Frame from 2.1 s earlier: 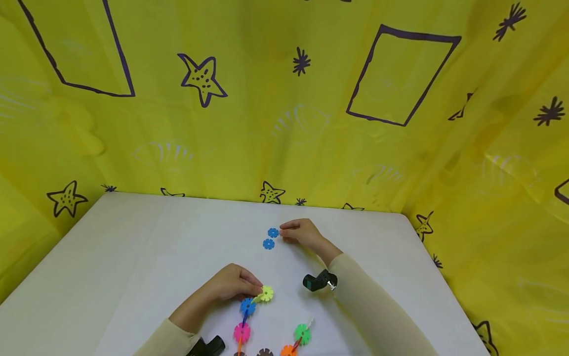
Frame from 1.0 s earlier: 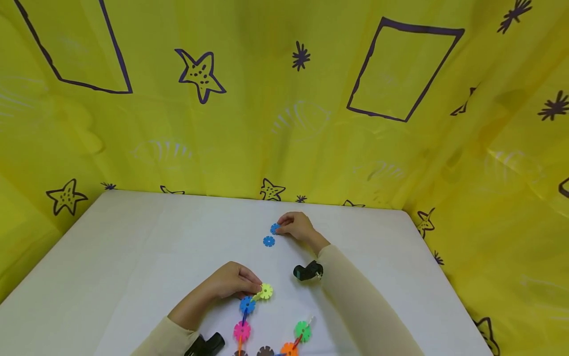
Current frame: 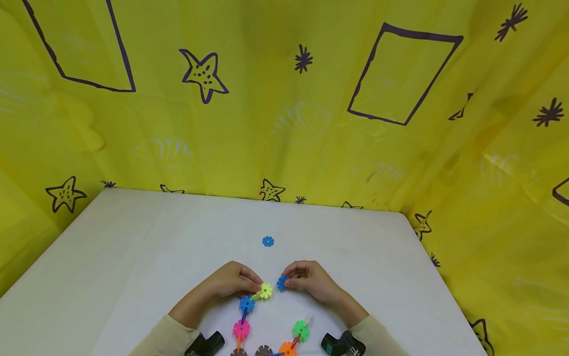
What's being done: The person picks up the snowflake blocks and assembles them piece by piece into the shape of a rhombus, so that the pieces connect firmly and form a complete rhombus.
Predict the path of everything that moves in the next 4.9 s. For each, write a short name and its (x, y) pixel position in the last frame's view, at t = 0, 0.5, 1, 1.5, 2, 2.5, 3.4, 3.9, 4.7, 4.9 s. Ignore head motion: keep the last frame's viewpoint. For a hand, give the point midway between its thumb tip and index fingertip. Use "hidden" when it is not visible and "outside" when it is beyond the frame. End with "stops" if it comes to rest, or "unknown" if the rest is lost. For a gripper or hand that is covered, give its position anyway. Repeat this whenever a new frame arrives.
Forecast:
blue snowflake block: (282, 283) (280, 284) (277, 284) stops

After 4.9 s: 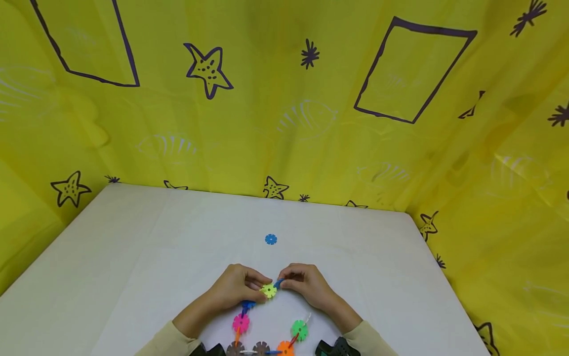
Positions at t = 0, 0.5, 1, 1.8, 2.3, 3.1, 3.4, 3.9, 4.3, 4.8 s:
blue snowflake block: (271, 239) (271, 239) (271, 239) (271, 239) (271, 239) (271, 239) (270, 239) (272, 239) (275, 243) (281, 267)
right hand: (281, 283) (282, 284) (282, 284) (283, 283) (289, 273) (277, 236) (274, 238) (277, 239) (279, 240) (285, 263)

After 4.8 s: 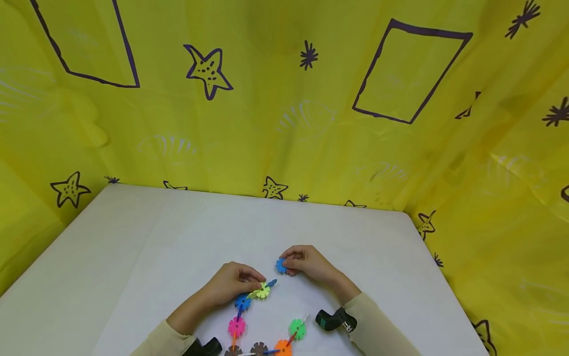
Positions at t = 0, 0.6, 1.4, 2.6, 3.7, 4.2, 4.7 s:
blue snowflake block: (281, 266) (280, 280) (278, 283) (277, 285) (273, 278) stops
right hand: (285, 263) (284, 277) (281, 278) (280, 282) (308, 327) (301, 331) (303, 307)

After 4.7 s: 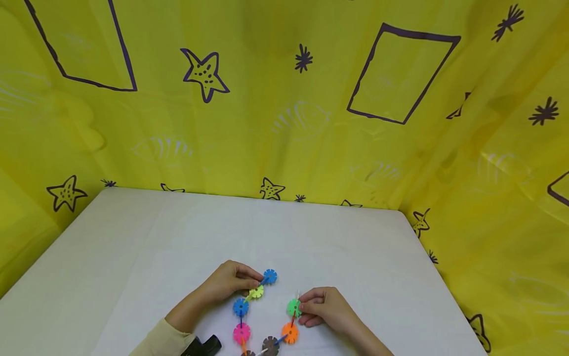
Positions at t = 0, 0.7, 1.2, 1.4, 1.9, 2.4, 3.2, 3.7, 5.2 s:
multicolored snowflake block chain: (241, 308) (247, 305) (248, 304) (248, 304) (249, 303) (250, 303) (247, 305) (248, 305) (250, 300)
left hand: (265, 284) (262, 271) (265, 262) (268, 262) (272, 264) (274, 264) (275, 267) (276, 268) (254, 295)
right hand: (301, 306) (297, 282) (293, 280) (291, 280) (286, 279) (285, 280) (284, 281) (283, 280) (301, 303)

